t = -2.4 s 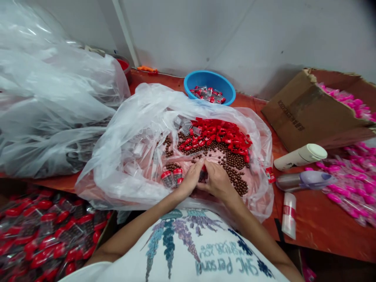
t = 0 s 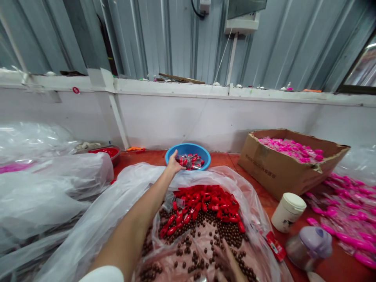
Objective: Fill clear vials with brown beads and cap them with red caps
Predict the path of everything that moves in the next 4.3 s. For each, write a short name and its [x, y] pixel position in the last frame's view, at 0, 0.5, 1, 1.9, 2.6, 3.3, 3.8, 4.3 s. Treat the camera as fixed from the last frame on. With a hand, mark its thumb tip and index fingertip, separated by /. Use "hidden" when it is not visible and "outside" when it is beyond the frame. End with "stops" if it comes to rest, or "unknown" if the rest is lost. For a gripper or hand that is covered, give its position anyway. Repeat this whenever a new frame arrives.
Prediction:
large translucent plastic bag: [179, 231] [189, 263] [192, 258] [162, 250] [162, 242] [160, 246] [157, 253] [162, 240]
left hand: [181, 150]/[184, 153] [135, 209]/[135, 205] [140, 205]/[139, 193] [180, 189]/[184, 181] [184, 180]/[184, 181] [183, 183]/[182, 185] [169, 168]/[170, 171] [170, 176]/[166, 168]
right hand: [218, 266]/[217, 238] outside/[200, 277] outside [212, 192]/[209, 185] [213, 191]/[211, 185] [224, 190]/[222, 186] [218, 178]/[218, 178] [220, 183]/[217, 177]

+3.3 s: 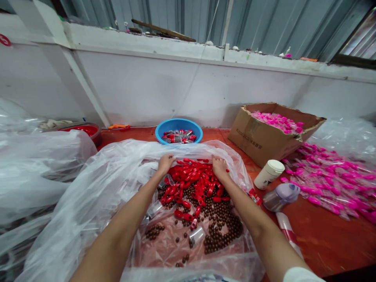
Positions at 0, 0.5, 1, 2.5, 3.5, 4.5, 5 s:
large translucent plastic bag: [159, 211] [155, 220] [161, 210] [157, 212] stops
clear plastic vial: [197, 237] [197, 237] hidden [199, 237] [180, 252] [180, 229] [174, 233]
left hand: [176, 158]/[175, 160] [160, 144]/[161, 147] [162, 152]/[156, 144] [197, 243]/[203, 222] [173, 257]/[179, 241] [165, 230]/[168, 217] [171, 233]/[176, 224]
right hand: [215, 162]/[213, 158] [210, 151]/[210, 151] [213, 155]/[210, 150] [207, 242]/[201, 227] [187, 264]/[178, 250] [177, 241]/[176, 226] [177, 245]/[176, 220]

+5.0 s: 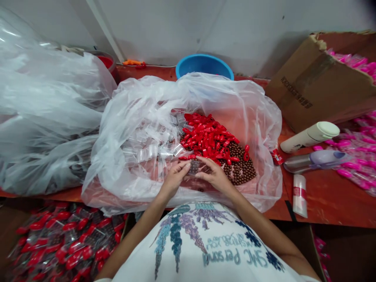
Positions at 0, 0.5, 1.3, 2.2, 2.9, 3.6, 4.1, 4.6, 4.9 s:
clear plastic vial: [193, 167] [190, 167] [180, 165] [190, 169] [194, 170] [192, 181] [193, 183] [185, 190] [193, 178]
red cap: hidden hidden [190, 157] [203, 158] [199, 162] [192, 172] [194, 173] [185, 181] [184, 173]
clear plastic vial: hidden hidden hidden hidden hidden hidden hidden [176, 150] [181, 158]
left hand: [192, 166]/[196, 161] [188, 166]/[192, 162] [180, 168]/[182, 160] [193, 170]/[196, 162] [199, 172]/[200, 166] [190, 161]/[198, 164] [192, 166]/[198, 170] [179, 153]/[179, 145] [186, 160]/[186, 153]
right hand: [197, 175]/[196, 158] [205, 161]/[200, 157] [194, 161]/[188, 156] [202, 164]/[200, 154] [200, 172]/[196, 158] [197, 187]/[193, 167] [193, 189]/[191, 169] [186, 205]/[185, 178] [199, 179]/[194, 170]

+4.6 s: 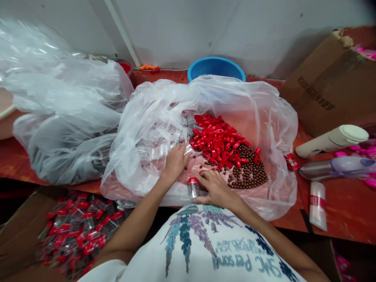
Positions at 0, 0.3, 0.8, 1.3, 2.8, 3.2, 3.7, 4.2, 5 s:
clear plastic vial: [194, 189] [201, 178] stops
red cap: [193, 181] [194, 173] stops
clear plastic vial: [186, 150] [191, 158] [204, 163] [214, 167] [247, 168] [238, 169] [232, 170] [219, 174] [205, 181]
red cap: hidden hidden hidden hidden [265, 169] [246, 165] [235, 161] [221, 166] [205, 172]
left hand: [189, 153]/[189, 145] [195, 160]/[195, 153] [207, 167]/[209, 162] [218, 169]/[220, 165] [257, 175]/[253, 164] [246, 175]/[247, 169] [232, 162]/[235, 165] [223, 160]/[231, 162] [198, 155]/[198, 151]
right hand: [195, 204]/[194, 178] [208, 179]/[203, 170] [236, 160]/[232, 155] [259, 170]/[256, 165] [271, 170]/[267, 163] [254, 164]/[247, 160] [232, 177]/[238, 157] [221, 181]/[225, 161] [205, 191]/[207, 168]

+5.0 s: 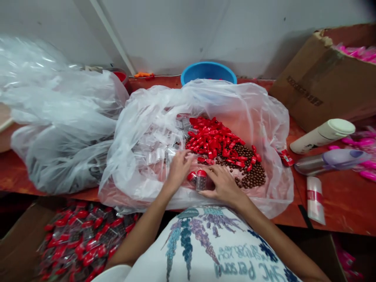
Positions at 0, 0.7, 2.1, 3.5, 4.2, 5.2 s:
large translucent plastic bag: [197, 149] [197, 149] [196, 146] [182, 150] stops
red cap: [201, 173] [193, 175] [193, 175] [193, 175] hidden hidden
clear plastic vial: [190, 157] [198, 159] [242, 195] [222, 165] [213, 163] [217, 171]
left hand: [193, 156]/[193, 152] [202, 158]/[201, 154] [245, 204]/[249, 206] [223, 169]/[224, 161] [214, 166]/[217, 158] [217, 172]/[221, 165]
right hand: [202, 192]/[202, 169] [247, 176]/[244, 178] [268, 194]/[264, 186] [241, 166]/[237, 157] [231, 158]/[230, 153] [230, 159]/[227, 153]

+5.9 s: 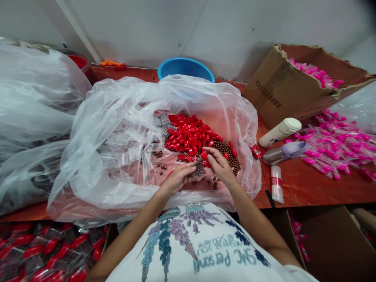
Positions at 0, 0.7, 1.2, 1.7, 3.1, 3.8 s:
clear plastic vial: [198, 169] [197, 170] [196, 169] [193, 167] [190, 169] [193, 171]
red cap: [204, 155] [204, 155] [202, 154] [203, 151] [194, 154] [192, 160]
left hand: [197, 169]/[202, 164] [195, 169]/[200, 162] [194, 170]/[199, 162] [192, 169]/[195, 161] [189, 170]/[193, 162] [193, 171]/[198, 162]
right hand: [209, 156]/[204, 148] [209, 157]/[205, 147] [206, 155]/[202, 145] [207, 154]/[204, 143] [200, 157]/[195, 150] [198, 164]/[194, 159]

